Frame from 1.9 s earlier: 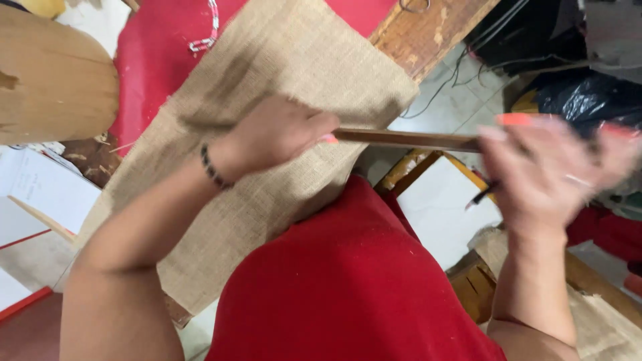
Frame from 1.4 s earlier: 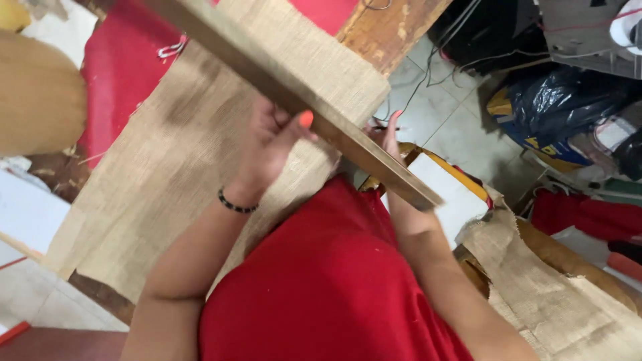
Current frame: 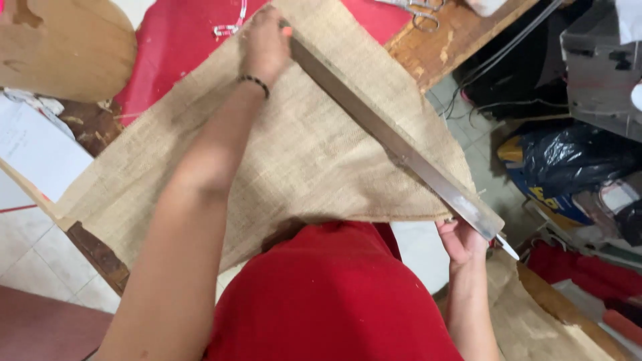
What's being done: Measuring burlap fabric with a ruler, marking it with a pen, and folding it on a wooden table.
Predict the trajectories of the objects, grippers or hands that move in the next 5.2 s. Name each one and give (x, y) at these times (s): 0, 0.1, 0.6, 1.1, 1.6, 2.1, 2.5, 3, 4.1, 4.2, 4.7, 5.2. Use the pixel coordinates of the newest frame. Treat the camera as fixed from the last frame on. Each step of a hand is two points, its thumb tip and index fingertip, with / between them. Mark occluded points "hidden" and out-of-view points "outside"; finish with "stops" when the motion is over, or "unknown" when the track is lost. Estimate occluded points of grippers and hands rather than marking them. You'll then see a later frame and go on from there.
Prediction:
long metal ruler: (386, 130) (382, 126) (377, 110) (367, 72) (369, 73) (367, 71) (368, 72) (365, 78) (359, 87) (359, 87) (359, 76) (364, 77)
black pen with white cap: (501, 242) (502, 240) (502, 218) (510, 195) (509, 189) (488, 193) (501, 195) (492, 196) (486, 199) stops
sheet of burlap fabric: (281, 160) (279, 147) (267, 120) (291, 98) (314, 116) (300, 130) (306, 126) (297, 137) (279, 150) (280, 152) (294, 145) (287, 146)
left hand: (286, 34)/(286, 30) (265, 25)/(258, 9) (233, 5)/(229, 1) (294, 20)/(306, 7) (366, 108)/(390, 87) (368, 100)/(389, 89) (363, 100)/(389, 92) (360, 100)/(386, 93) (364, 100)/(374, 65) (366, 102)/(374, 67) (372, 104)/(376, 69) (370, 106)/(377, 73)
right hand: (472, 197)/(457, 186) (472, 198)/(459, 185) (470, 175)/(459, 165) (470, 153)/(463, 148) (477, 153)/(476, 158) (461, 164)/(456, 159) (475, 159)/(469, 159) (461, 164)/(461, 179) (458, 173)/(464, 175) (458, 172)/(464, 176) (464, 167)/(467, 163) (464, 168)/(469, 163)

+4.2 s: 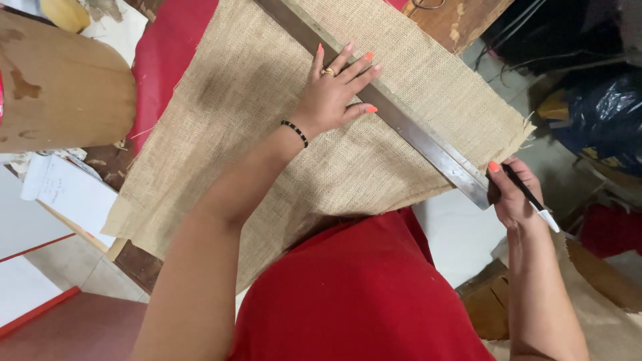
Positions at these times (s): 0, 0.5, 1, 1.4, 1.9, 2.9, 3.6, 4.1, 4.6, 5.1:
long metal ruler: (367, 92) (349, 83) (347, 82) (346, 82) (347, 84) (357, 85) (388, 77) (276, 184) (249, 201) (249, 201)
black pen with white cap: (528, 195) (524, 199) (524, 197) (524, 195) (527, 196) (527, 197) (497, 214) (368, 116) (58, 200) (54, 172)
sheet of burlap fabric: (296, 168) (300, 158) (293, 158) (292, 158) (293, 162) (298, 167) (265, 157) stops
left hand: (376, 109)/(380, 69) (383, 113)/(383, 72) (382, 112)/(385, 75) (381, 112)/(384, 73) (384, 114)/(374, 75) (384, 117)/(371, 74) (377, 116)/(372, 76) (262, 204)/(240, 194) (95, 223)/(76, 218) (76, 207)/(52, 208)
right hand: (491, 166)/(499, 169) (498, 161)/(501, 154) (498, 163)/(503, 154) (495, 164)/(504, 155) (496, 166)/(504, 155) (498, 171)/(502, 160) (483, 189)/(496, 156) (355, 117)/(317, 95) (43, 222)/(49, 211) (51, 189)/(59, 184)

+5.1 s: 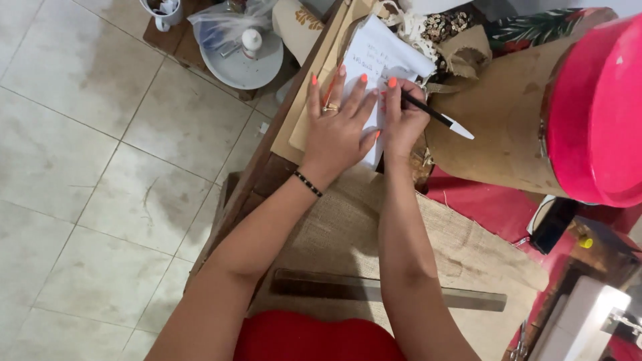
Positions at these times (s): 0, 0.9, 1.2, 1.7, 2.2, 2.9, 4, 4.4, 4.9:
long metal ruler: (373, 290) (373, 290) (373, 290) (373, 290) (373, 290) (373, 290) (373, 275) (392, 281) outside
black pen with white cap: (431, 112) (420, 92) (416, 94) (415, 92) (417, 91) (423, 91) hidden hidden outside
left hand: (379, 128)/(376, 91) (374, 127)/(370, 92) (374, 127)/(371, 92) (376, 126)/(370, 91) (375, 126)/(370, 90) (375, 123)/(369, 90) (307, 286)/(296, 263) (346, 329)/(353, 294) (355, 338)/(338, 316)
right hand: (394, 81)/(393, 84) (384, 78)/(384, 81) (389, 78)/(388, 81) (390, 79)/(388, 84) (393, 78)/(391, 83) (400, 81)/(395, 86) (445, 333)/(454, 307) (443, 325)/(453, 307) outside

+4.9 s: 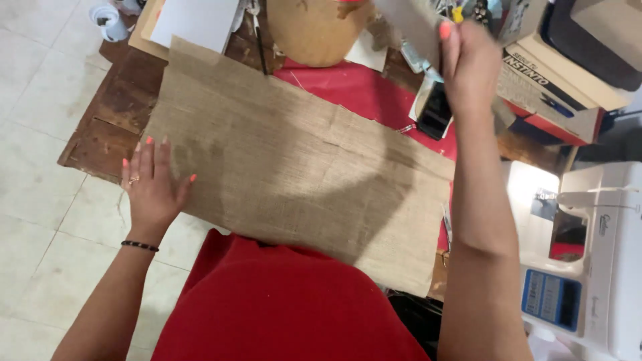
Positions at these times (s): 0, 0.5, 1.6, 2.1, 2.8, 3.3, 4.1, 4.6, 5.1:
sheet of burlap fabric: (301, 170) (301, 170) (288, 207) (257, 246) hidden hidden (297, 200) (292, 201) (293, 205)
left hand: (194, 175)/(164, 142) (151, 222)/(138, 226) (153, 247)/(145, 254) outside/(4, 231) unknown
right hand: (447, 27)/(458, 53) (385, 41)/(385, 47) (366, 314)/(370, 311) outside unknown

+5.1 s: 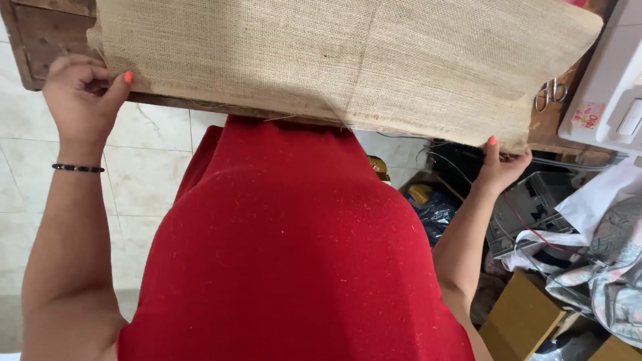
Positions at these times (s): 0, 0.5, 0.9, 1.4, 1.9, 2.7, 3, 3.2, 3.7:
left hand: (126, 76)/(110, 79) (329, 112)/(334, 106) (324, 113)/(327, 108) (322, 111)/(329, 107) (314, 94)/(335, 95) stops
right hand: (496, 137)/(522, 141) (362, 127)/(364, 105) (368, 125)/(367, 111) (365, 126)/(368, 109) (381, 115)/(375, 107) stops

